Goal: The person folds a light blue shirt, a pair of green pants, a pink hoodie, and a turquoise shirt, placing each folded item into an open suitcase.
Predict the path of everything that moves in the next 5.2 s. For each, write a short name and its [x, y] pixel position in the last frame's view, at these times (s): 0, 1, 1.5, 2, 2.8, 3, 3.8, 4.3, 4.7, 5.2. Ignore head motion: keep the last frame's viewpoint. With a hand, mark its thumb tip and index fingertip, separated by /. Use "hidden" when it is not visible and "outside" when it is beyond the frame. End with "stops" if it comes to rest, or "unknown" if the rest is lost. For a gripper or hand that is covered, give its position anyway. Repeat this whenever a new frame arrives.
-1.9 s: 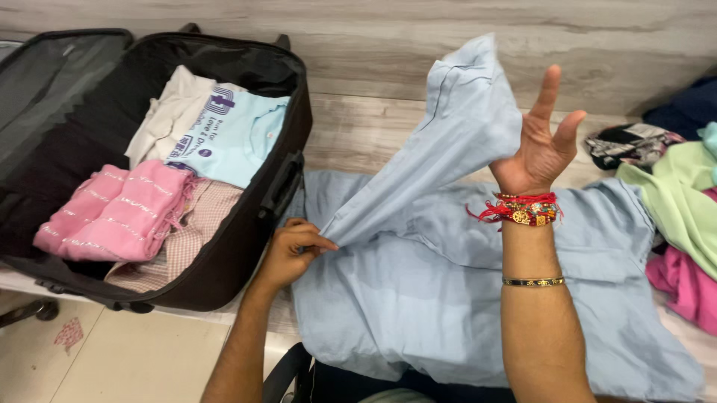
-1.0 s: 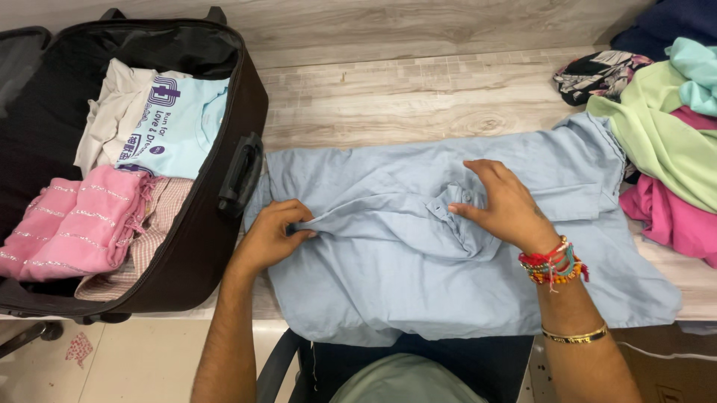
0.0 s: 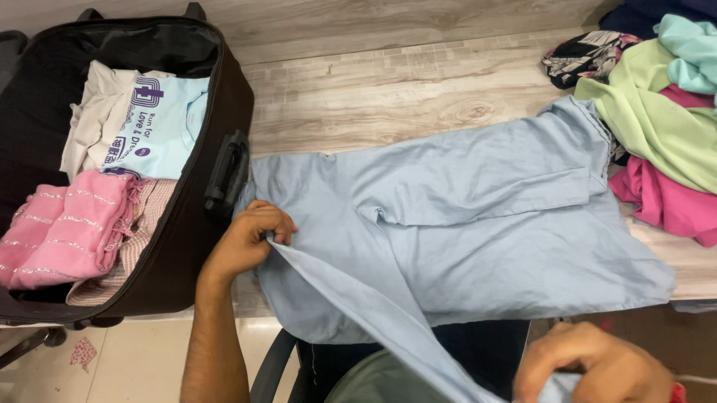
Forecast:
light blue button-up shirt: [443, 224] [434, 227] [422, 176] [414, 155] [416, 170] [419, 167] [409, 174] [410, 168] [414, 160] [419, 160]
left hand: [263, 244]/[277, 242] [367, 223]/[337, 181] [369, 148]/[346, 107] [343, 166]/[327, 129] [299, 246]/[270, 250] [294, 251]/[284, 262] [257, 163]/[264, 157] [286, 143]/[289, 128] [291, 140]/[294, 127] [287, 139]/[286, 138]
right hand: outside [547, 174]/[569, 144] [456, 152]/[469, 121] [519, 156]/[548, 135] [566, 232]/[614, 248] [582, 229]/[606, 248] [615, 134]/[630, 121] [430, 144]/[435, 145] [291, 331]/[261, 285] [404, 313]/[398, 295]

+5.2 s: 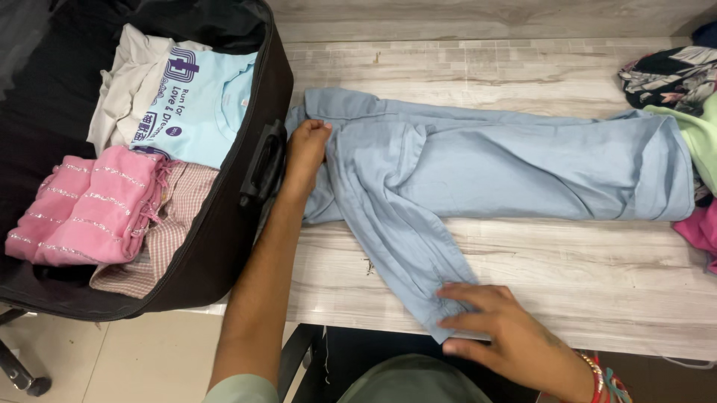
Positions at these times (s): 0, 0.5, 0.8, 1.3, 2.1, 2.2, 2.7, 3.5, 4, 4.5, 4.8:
light blue button-up shirt: [476, 168] [488, 169] [474, 171] [480, 181] [473, 164] [463, 162] [471, 180] [485, 183] [457, 183] [456, 186] [445, 195]
left hand: [326, 127]/[324, 125] [406, 172]/[436, 175] [396, 165]/[407, 152] [417, 108]/[416, 102] [439, 172]/[420, 119] [429, 173]/[408, 120] [477, 169]/[468, 121] [613, 147]/[646, 137] [568, 148]/[577, 135] [549, 162]/[599, 144] [541, 151]/[564, 163]
right hand: [448, 341]/[441, 318] [455, 284]/[473, 279] [492, 279]/[505, 266] [592, 252]/[597, 219] [555, 148]/[581, 115] [543, 159]/[563, 128] [649, 209]/[679, 226] [641, 205]/[670, 190] [605, 199]/[618, 194] [550, 199]/[568, 202] [566, 196]/[583, 195]

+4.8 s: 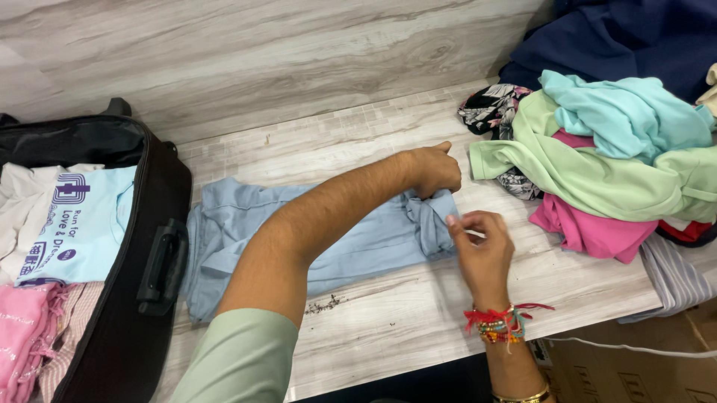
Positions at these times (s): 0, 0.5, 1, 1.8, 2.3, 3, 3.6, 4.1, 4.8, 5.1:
light blue button-up shirt: [353, 246] [378, 232] [404, 240] [366, 248] [348, 231] [368, 253] [360, 237] [398, 249] [387, 259] [323, 212]
left hand: [423, 189]/[445, 194] [456, 166]/[471, 166] [443, 150]/[459, 150] [287, 232]/[290, 233] [268, 242]/[288, 231] [332, 261]/[343, 244] [319, 296]/[328, 245] [337, 261]/[333, 246] [344, 251]/[346, 236] [246, 202]/[252, 189]
right hand: [438, 225]/[454, 220] [470, 219]/[495, 208] [468, 209]/[492, 189] [314, 302]/[301, 291] [329, 272]/[324, 253] [425, 308]/[400, 249] [393, 239]/[394, 213] [383, 148]/[410, 131] [402, 241]/[420, 233] [340, 182]/[331, 182]

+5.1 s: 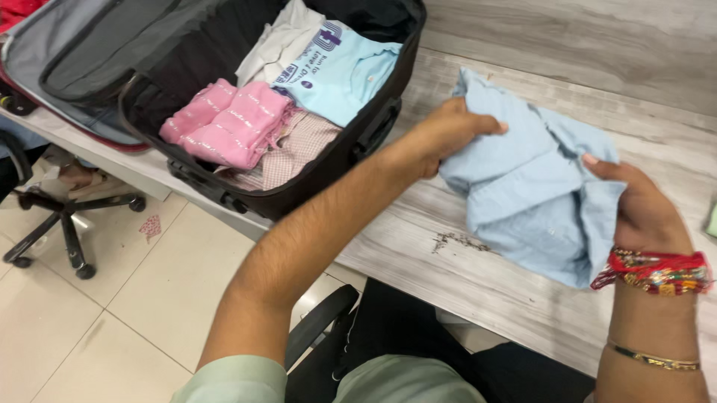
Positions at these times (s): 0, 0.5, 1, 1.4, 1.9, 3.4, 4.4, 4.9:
light blue button-up shirt: [532, 179] [267, 56] [272, 143] [232, 126] [336, 128] stops
light green pants: [711, 218] [711, 218] [711, 218] [711, 218] [711, 218] outside [560, 220] [614, 252]
left hand: [503, 127]/[498, 121] [221, 7]/[232, 1] [287, 192]/[244, 131] [298, 176]/[280, 128] [570, 239]/[616, 187] outside [675, 262]/[670, 227] outside
right hand: [586, 160]/[563, 156] [306, 20]/[306, 2] [296, 142]/[274, 89] [294, 140]/[279, 103] [613, 191]/[631, 160] outside [655, 314]/[679, 314] outside

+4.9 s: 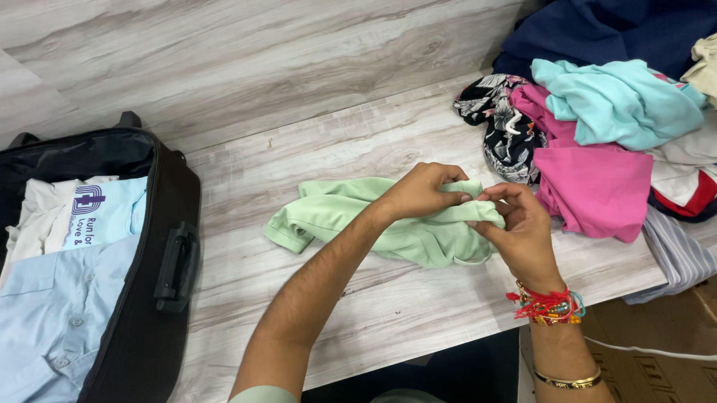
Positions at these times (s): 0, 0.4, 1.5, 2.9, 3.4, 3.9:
light green pants: [387, 229] [415, 231] [523, 203] [388, 234] stops
left hand: [466, 197]/[467, 185] [472, 187]/[484, 178] [389, 254]/[405, 250] [285, 265]/[261, 269] [286, 256]/[286, 251] [270, 254]/[266, 259]
right hand: [474, 224]/[488, 194] [482, 195]/[492, 162] [628, 70]/[600, 64] [422, 228]/[424, 199] [426, 233]/[424, 200] [430, 201]/[435, 184]

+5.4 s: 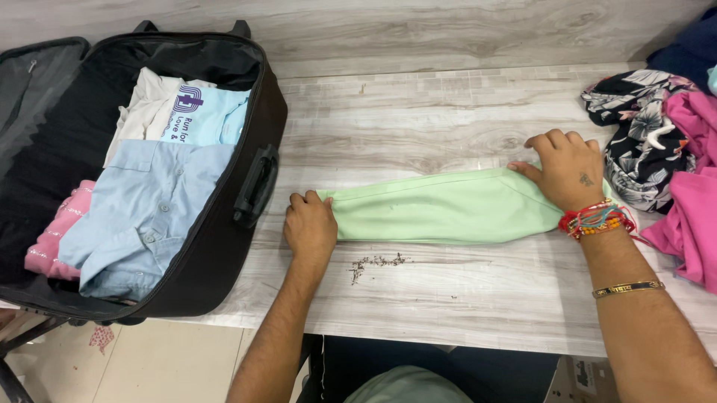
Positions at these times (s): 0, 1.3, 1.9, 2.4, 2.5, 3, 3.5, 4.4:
light green pants: [459, 207] [470, 199] [473, 193] [465, 198] [465, 198] [465, 201] [469, 215] [461, 210]
left hand: [333, 200]/[312, 202] [479, 234]/[474, 228] [473, 216]/[477, 212] [513, 244]/[496, 225] [512, 242]/[499, 231] [510, 236]/[500, 239] [509, 275]/[501, 267] [466, 239]/[442, 194]
right hand: [512, 167]/[532, 148] [513, 217]/[513, 213] [512, 210]/[514, 206] [512, 214]/[515, 208] [512, 215]/[514, 209] [523, 203]/[520, 197] [524, 199]/[527, 192] [470, 213]/[479, 176]

